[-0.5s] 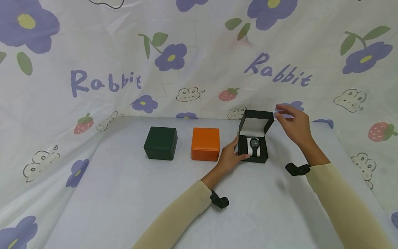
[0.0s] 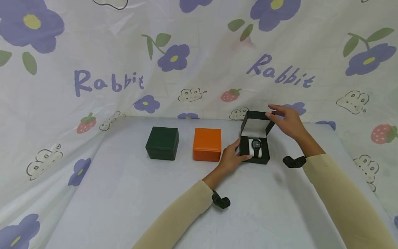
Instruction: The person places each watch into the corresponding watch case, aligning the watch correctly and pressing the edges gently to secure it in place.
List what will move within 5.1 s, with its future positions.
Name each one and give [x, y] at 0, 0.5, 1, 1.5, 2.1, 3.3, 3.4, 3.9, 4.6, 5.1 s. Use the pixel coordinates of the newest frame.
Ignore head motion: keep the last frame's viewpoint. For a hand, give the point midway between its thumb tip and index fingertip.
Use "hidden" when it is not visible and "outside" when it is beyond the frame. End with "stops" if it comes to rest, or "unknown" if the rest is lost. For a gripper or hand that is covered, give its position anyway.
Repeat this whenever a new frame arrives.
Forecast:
right hand: [264, 111] [260, 114] [260, 116] [259, 118] [260, 123] [259, 131] [259, 132] [259, 135] [258, 137] [258, 140]

